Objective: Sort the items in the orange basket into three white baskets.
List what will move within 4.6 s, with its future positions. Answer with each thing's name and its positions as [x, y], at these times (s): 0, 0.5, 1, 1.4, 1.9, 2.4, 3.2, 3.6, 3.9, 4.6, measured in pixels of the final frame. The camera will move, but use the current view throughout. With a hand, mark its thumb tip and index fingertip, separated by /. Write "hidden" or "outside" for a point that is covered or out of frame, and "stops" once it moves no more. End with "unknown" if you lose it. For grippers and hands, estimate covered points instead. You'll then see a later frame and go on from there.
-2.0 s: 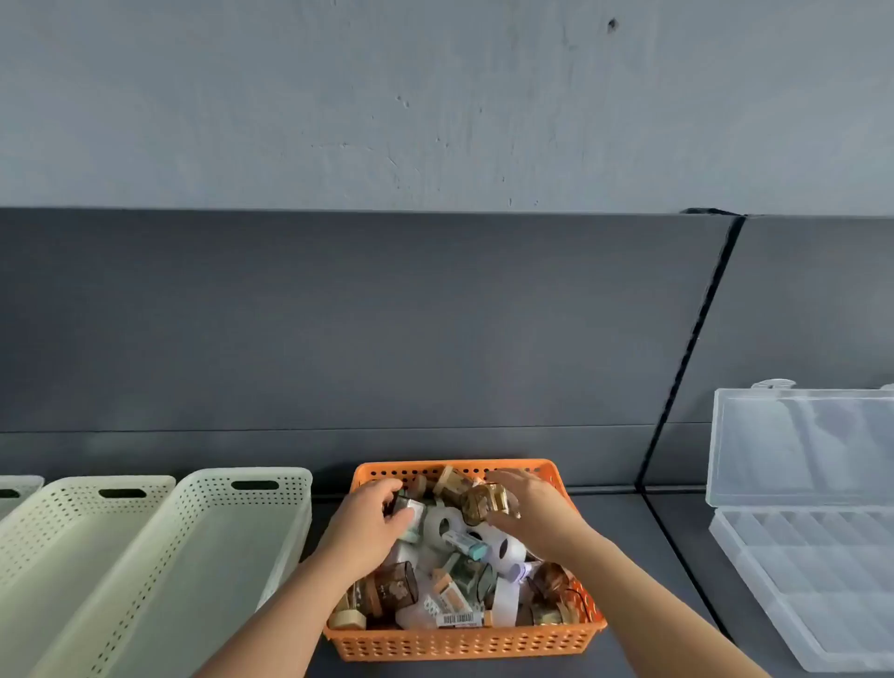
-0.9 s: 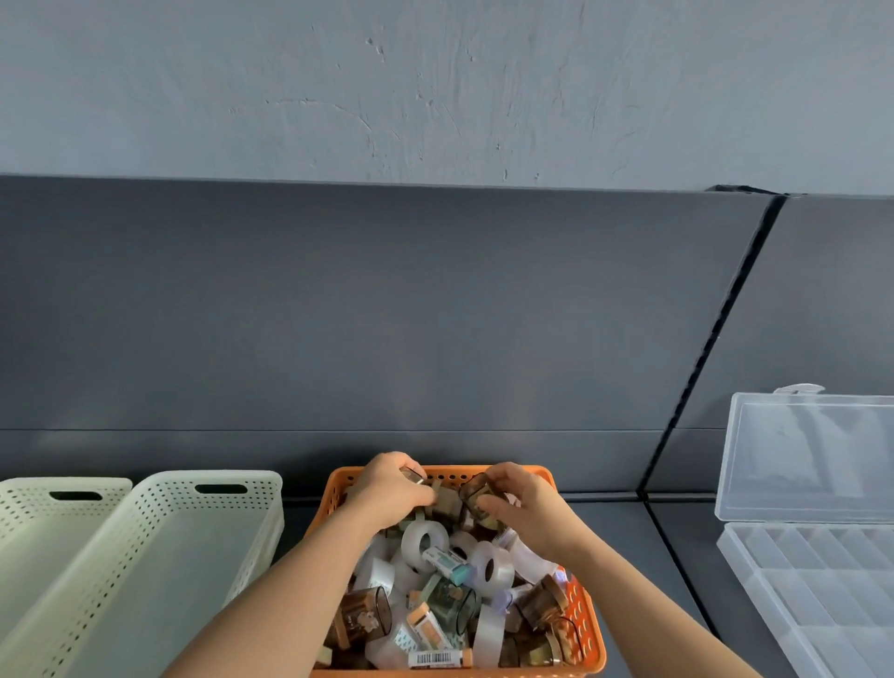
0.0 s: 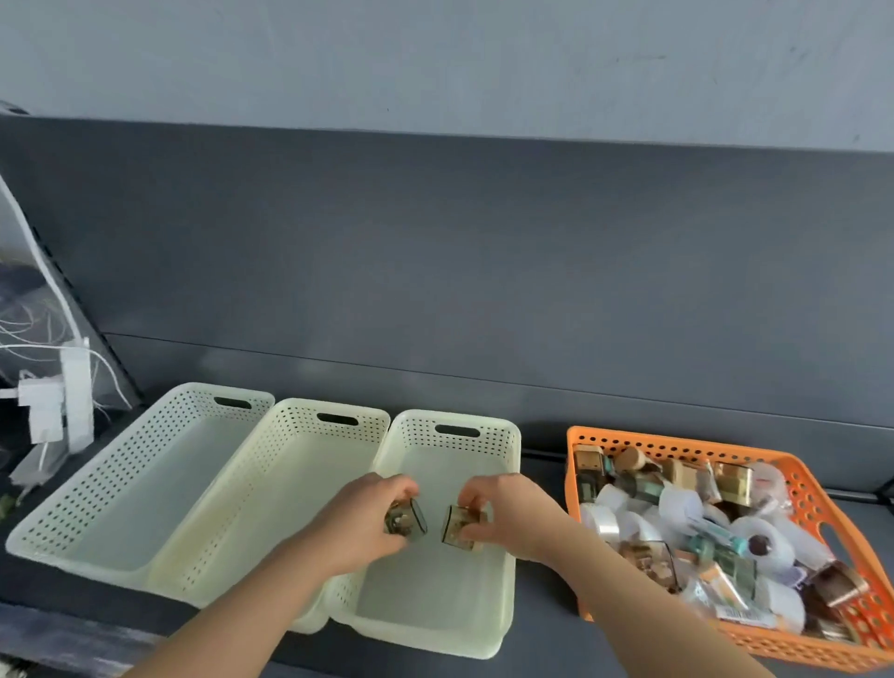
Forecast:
green translucent pencil sharpener: [405, 519] [396, 538] stops
clear tape roll: [680, 507] [680, 507] [680, 507] [679, 507] [652, 473] [649, 496] [281, 504] [268, 519] [266, 518] [261, 516]
clear tape roll: [760, 545] [760, 545] [760, 545] [771, 549] [800, 524] [759, 530] [373, 470] [340, 491] [334, 510] [334, 510]
left hand: [411, 536]/[423, 482] [437, 483]/[440, 459] [666, 530]/[654, 487] [687, 520]/[697, 472] [676, 487]/[671, 440] [693, 530]/[675, 481] [287, 519]/[291, 472] [279, 528]/[290, 478] [275, 487]/[284, 464] [632, 539]/[632, 501]
right hand: [462, 528]/[461, 501] [526, 487]/[521, 467] [757, 527]/[752, 497] [772, 556]/[747, 505] [790, 540]/[780, 486] [757, 554]/[751, 493] [358, 491]/[368, 445] [317, 497]/[331, 450] [330, 486]/[342, 449] [726, 563]/[725, 528]

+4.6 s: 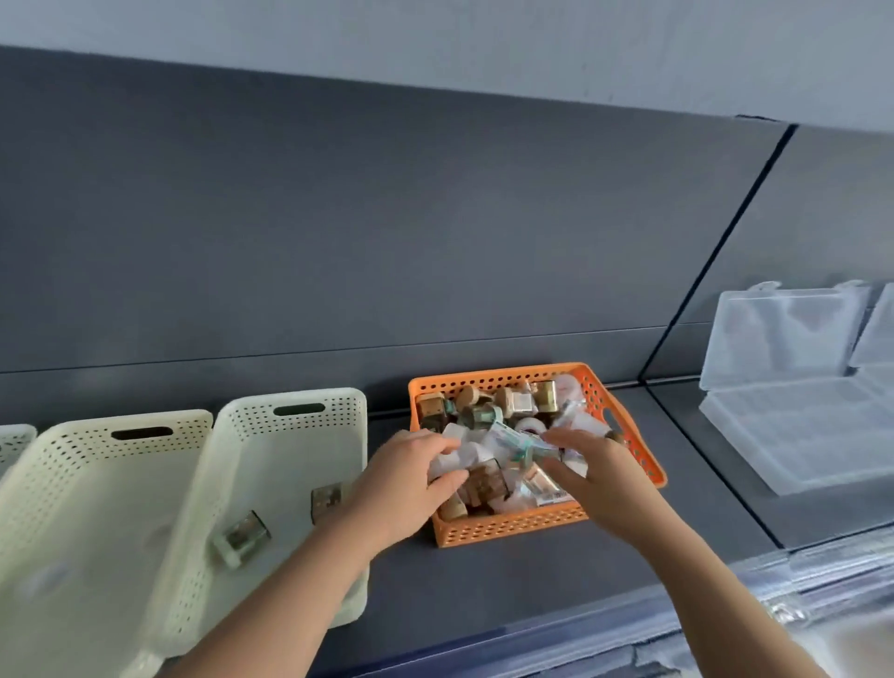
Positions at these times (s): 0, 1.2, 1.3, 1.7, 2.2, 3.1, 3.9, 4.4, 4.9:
brown round pencil sharpener: [483, 482] [296, 479] [273, 485] [265, 468] [265, 479] [263, 497] stops
green square pencil sharpener: hidden [397, 448] [367, 459] [330, 456] [347, 464] stops
green sharpener with mint cap: hidden hidden hidden hidden [472, 409] [491, 414] [534, 386] [543, 383] [471, 380]
brown translucent pencil sharpener: hidden hidden hidden hidden hidden [528, 400] [590, 379] [596, 388] [537, 382]
brown oval pencil sharpener: hidden hidden hidden hidden hidden hidden [555, 400] [560, 401] [494, 383]
left hand: [467, 463]/[466, 431] [296, 485]/[294, 451] [274, 487]/[270, 456] [274, 456]/[275, 440] [308, 437]/[307, 429] [489, 418]/[477, 401] [535, 400]/[530, 373] [560, 406]/[555, 381] [503, 392]/[478, 372]
right hand: [540, 458]/[538, 431] [403, 464]/[392, 423] [368, 476]/[358, 436] [325, 461]/[322, 429] [384, 438]/[382, 415] [532, 404]/[519, 386] [594, 391]/[582, 360] [599, 399]/[587, 369] [537, 398]/[537, 360]

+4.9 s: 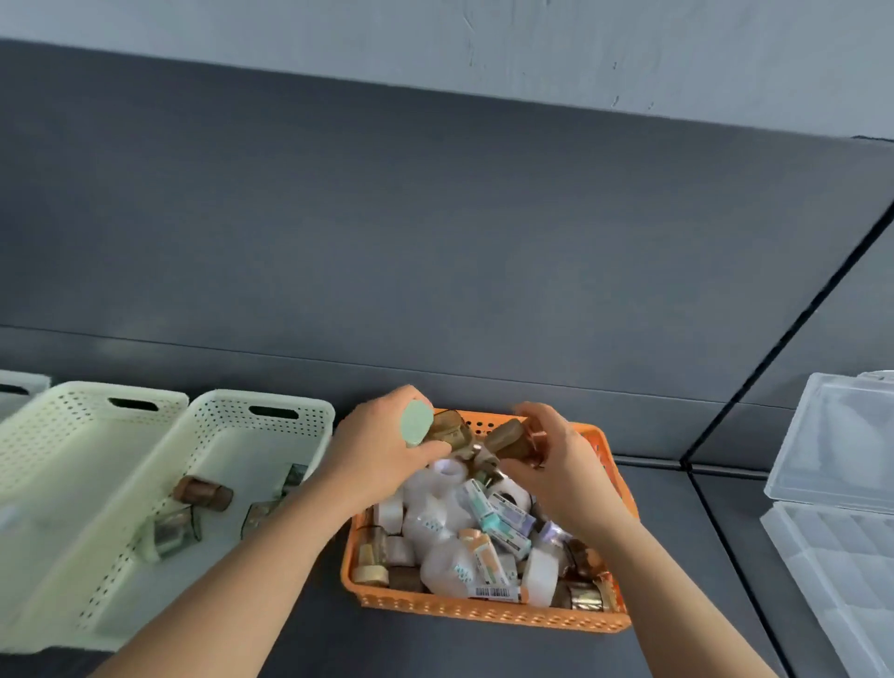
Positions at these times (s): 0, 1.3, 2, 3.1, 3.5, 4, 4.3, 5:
green sharpener with mint cap: [416, 422] [225, 453] [242, 477] stops
brown translucent pencil sharpener: [508, 439] [273, 491] stops
brown oval pencil sharpener: [448, 431] [167, 572] stops
pair of clear tape rolls: hidden hidden [387, 497] [409, 470] [416, 483] [226, 474] outside [7, 460]
clear tape roll: hidden hidden hidden [476, 483] [468, 488] [350, 442] [153, 458] [113, 464]
left hand: [451, 443]/[429, 414] [230, 459]/[248, 424] [397, 511]/[409, 470] [407, 482]/[435, 435] [423, 499]/[436, 461] [254, 489]/[244, 441] outside [34, 488]/[64, 435]
right hand: [499, 460]/[508, 414] [280, 480]/[293, 440] [445, 525]/[447, 476] [477, 494]/[472, 459] [469, 496]/[463, 446] [339, 459]/[343, 409] [130, 477]/[136, 424] [84, 467]/[121, 427]

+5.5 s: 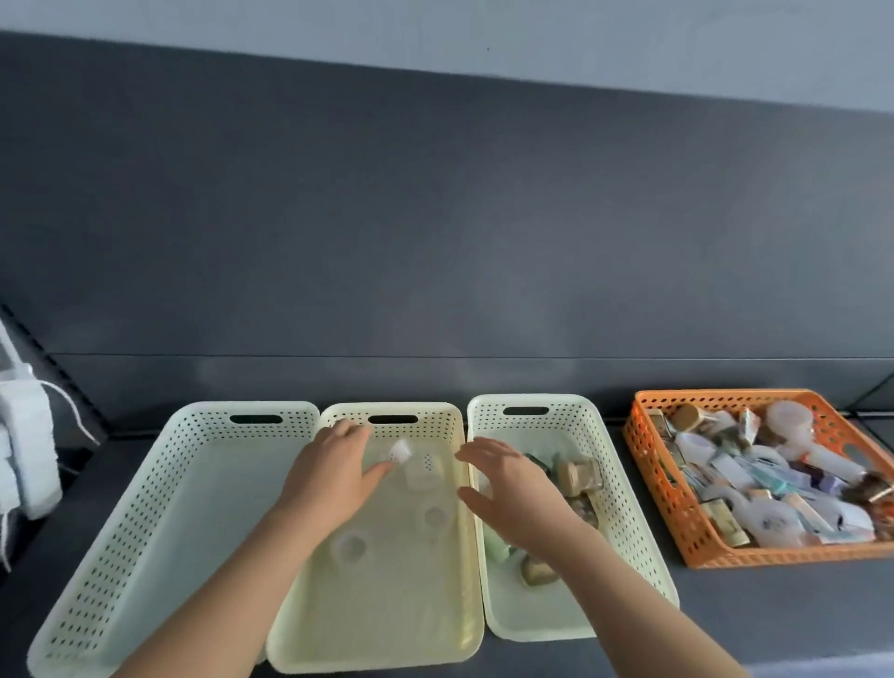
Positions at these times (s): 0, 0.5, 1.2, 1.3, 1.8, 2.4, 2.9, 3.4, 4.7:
teal-capped pencil lead case: hidden [762, 481] [762, 481] [760, 479] [752, 444] [757, 472] [740, 480] [650, 488] [188, 587]
purple and teal pencil lead cases: hidden hidden [789, 475] [792, 475] [804, 450] [785, 465] [790, 477] [718, 451] [247, 499]
left hand: [392, 455]/[369, 431] [589, 452]/[571, 430] [769, 478]/[773, 461] [771, 481]/[770, 465] [777, 454]/[774, 444] [783, 474]/[775, 469] [758, 474]/[757, 477] [662, 478]/[669, 478] [168, 544]/[166, 543]
right hand: [459, 481]/[451, 444] [637, 464]/[626, 421] [811, 474]/[787, 460] [802, 474]/[783, 466] [818, 453]/[801, 451] [797, 469]/[779, 458] [784, 490]/[817, 486] [710, 450]/[742, 467] [249, 495]/[261, 494]

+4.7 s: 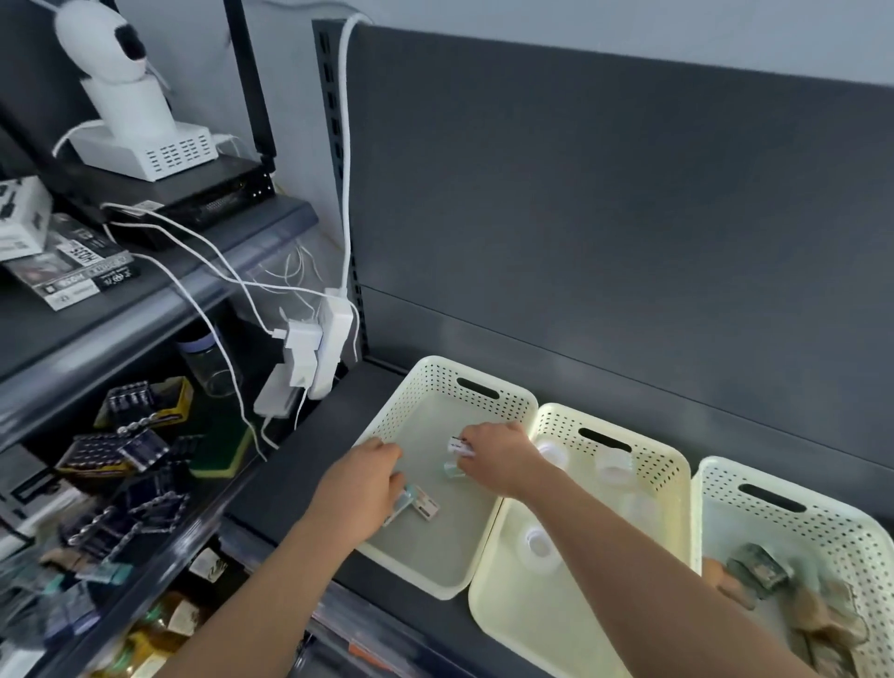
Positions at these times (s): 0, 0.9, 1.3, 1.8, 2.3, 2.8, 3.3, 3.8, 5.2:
clear tape rolls: hidden hidden hidden outside outside outside [701, 592] [557, 600] [551, 543]
clear tape roll: hidden outside outside outside outside outside [879, 618] [660, 566] hidden
left hand: [401, 464]/[396, 461] [886, 631]/[872, 604] outside outside outside outside [725, 581]/[703, 583] [587, 590]/[571, 586] outside
right hand: [463, 452]/[469, 455] outside outside outside outside outside outside [686, 553]/[670, 526] outside

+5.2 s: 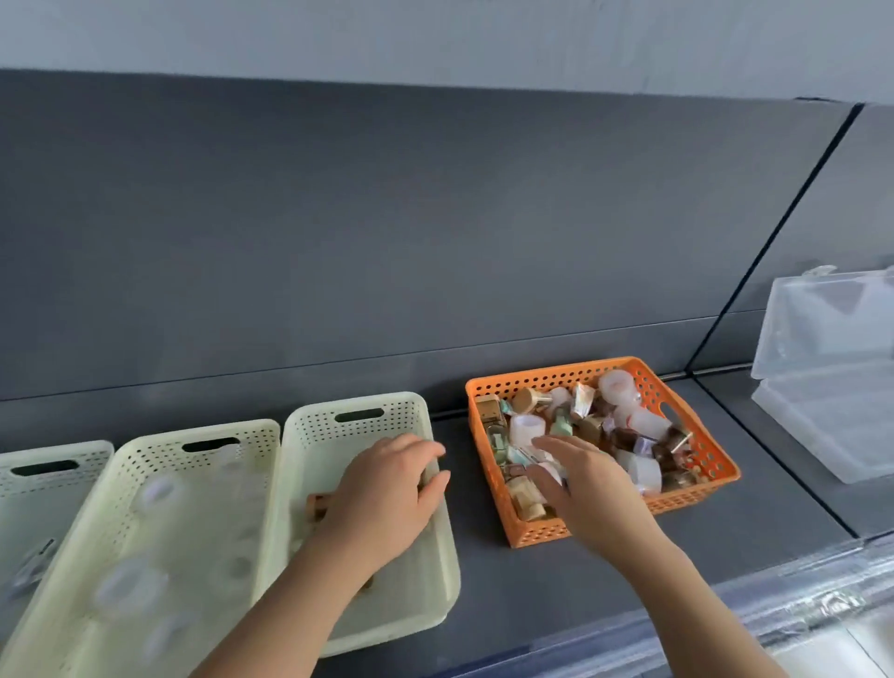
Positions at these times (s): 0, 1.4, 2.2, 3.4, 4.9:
amber translucent pencil sharpener: [531, 401] [517, 415] [355, 498] [365, 556] hidden
green round pencil sharpener: [560, 426] [579, 432] [442, 470] hidden hidden
green translucent pencil sharpener: hidden hidden hidden [513, 442] [353, 526]
yellowish sharpener with cream cap: [527, 498] [527, 498] [527, 498] [528, 494] [430, 487]
left hand: [448, 460]/[451, 437] [518, 423]/[504, 398] [358, 510]/[346, 482] [479, 465]/[477, 451] [363, 556]/[358, 496]
right hand: [529, 463]/[528, 434] [571, 439]/[554, 419] [432, 458]/[441, 443] [519, 488]/[508, 445] [438, 503]/[425, 456]

